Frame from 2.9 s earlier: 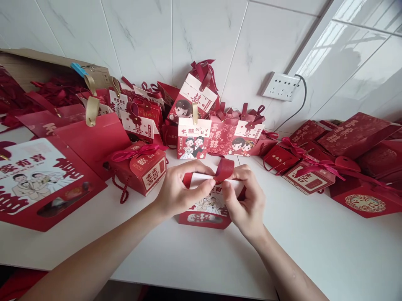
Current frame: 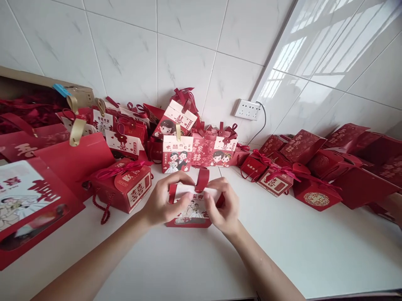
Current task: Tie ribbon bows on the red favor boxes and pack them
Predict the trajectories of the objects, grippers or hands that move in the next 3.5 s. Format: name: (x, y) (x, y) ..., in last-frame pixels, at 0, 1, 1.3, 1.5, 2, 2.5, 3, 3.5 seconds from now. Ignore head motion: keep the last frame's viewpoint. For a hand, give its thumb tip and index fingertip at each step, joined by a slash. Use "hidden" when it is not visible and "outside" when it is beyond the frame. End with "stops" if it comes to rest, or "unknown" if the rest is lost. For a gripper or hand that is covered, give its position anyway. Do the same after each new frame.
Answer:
red gift bag with white wedding-couple flap and window: (192, 206) (184, 200) (208, 171) (209, 174) (211, 189) (200, 182) (211, 190) (213, 217)
left hand: (191, 193)/(194, 187) (179, 168)/(177, 168) (190, 177)/(187, 164) (203, 198)/(191, 166) (202, 218)/(191, 180) (178, 166)/(186, 176) (185, 173)/(179, 185) (192, 209)/(202, 193)
right hand: (207, 193)/(206, 190) (201, 189)/(199, 178) (226, 171)/(223, 166) (229, 170)/(222, 165) (222, 175)/(218, 169) (220, 167)/(210, 170) (220, 167)/(208, 176) (237, 197)/(231, 194)

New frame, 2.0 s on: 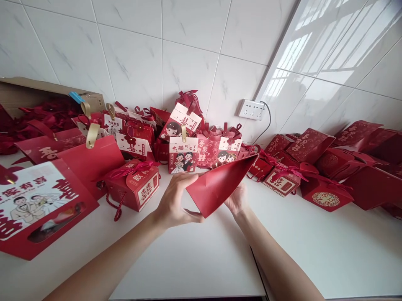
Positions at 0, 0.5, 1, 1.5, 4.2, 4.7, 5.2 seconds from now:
red gift bag with white wedding-couple flap and window: (217, 187) (205, 181) (217, 188) (219, 214) hidden outside hidden
left hand: (208, 215)/(198, 178) (184, 165)/(191, 175) (192, 172)/(186, 184) (198, 206)/(208, 191) unknown
right hand: (227, 173)/(223, 168) (225, 166)/(215, 169) (224, 166)/(213, 175) (243, 194)/(236, 192) unknown

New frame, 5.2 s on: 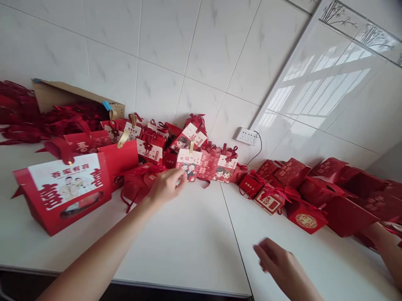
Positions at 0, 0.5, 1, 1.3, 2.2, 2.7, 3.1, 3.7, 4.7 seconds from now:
red favor box with gold characters, satin ribbon and cord handles: (139, 184) (136, 184) (167, 222) (186, 220) (206, 199) (206, 200) (207, 200) (211, 209) (200, 252)
left hand: (185, 177)/(185, 184) (175, 168)/(163, 168) (178, 184)/(176, 178) (188, 186)/(187, 192) (200, 186)/(194, 193) (172, 163)/(174, 165) (203, 129)/(208, 136) (191, 137)/(181, 150) (206, 242)/(178, 245)
right hand: (245, 239)/(252, 253) (178, 219)/(182, 199) (180, 233)/(186, 195) (216, 189)/(206, 186) (226, 187)/(224, 199) (245, 186)/(249, 197) (260, 152)/(242, 158) (282, 169)/(278, 197) (232, 259)/(238, 257)

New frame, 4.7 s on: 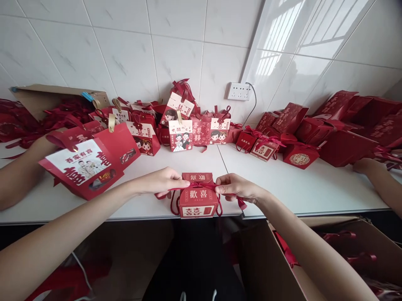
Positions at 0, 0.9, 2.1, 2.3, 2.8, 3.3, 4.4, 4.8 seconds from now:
left hand: (193, 184)/(174, 191) (191, 190)/(178, 201) (189, 184)/(192, 185) (195, 184)/(196, 189) (208, 178)/(209, 182) (213, 167)/(212, 169) (205, 180)/(208, 186) (203, 177)/(209, 185)
right hand: (213, 190)/(222, 191) (222, 192)/(230, 201) (206, 182)/(202, 182) (208, 181)/(199, 182) (206, 182)/(203, 180) (205, 184)/(204, 183) (208, 178)/(213, 182) (211, 183)/(214, 182)

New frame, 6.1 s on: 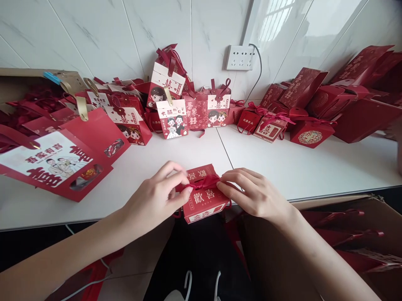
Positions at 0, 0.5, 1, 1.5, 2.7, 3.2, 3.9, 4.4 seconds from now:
right hand: (230, 187)/(219, 188) (232, 187)/(220, 189) (218, 186)/(234, 201) (210, 186)/(209, 184) (216, 191)/(213, 187) (212, 195)/(207, 188) (215, 190)/(231, 191) (217, 187)/(231, 193)

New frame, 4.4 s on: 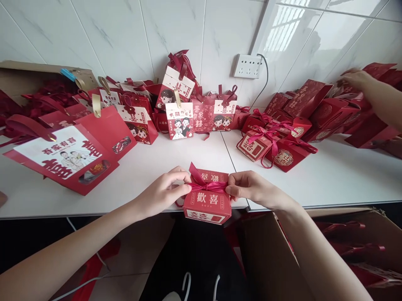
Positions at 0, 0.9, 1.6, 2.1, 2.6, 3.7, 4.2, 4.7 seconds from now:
red favor box with gold characters, satin ribbon and cord handles: (208, 196) (209, 198) (208, 199) (209, 199) (209, 197) (211, 198) (212, 205) (212, 206)
left hand: (191, 184)/(185, 194) (193, 186)/(188, 198) (196, 189)/(188, 200) (198, 193)/(187, 198) (194, 190)/(184, 200) (189, 191)/(179, 195) (207, 188)/(204, 189) (211, 190)/(209, 193)
right hand: (223, 189)/(236, 196) (197, 162)/(197, 165) (227, 168)/(237, 179) (227, 187)/(240, 190) (226, 193)/(228, 196) (236, 189)/(241, 188) (203, 172)/(199, 175) (192, 163)/(195, 170)

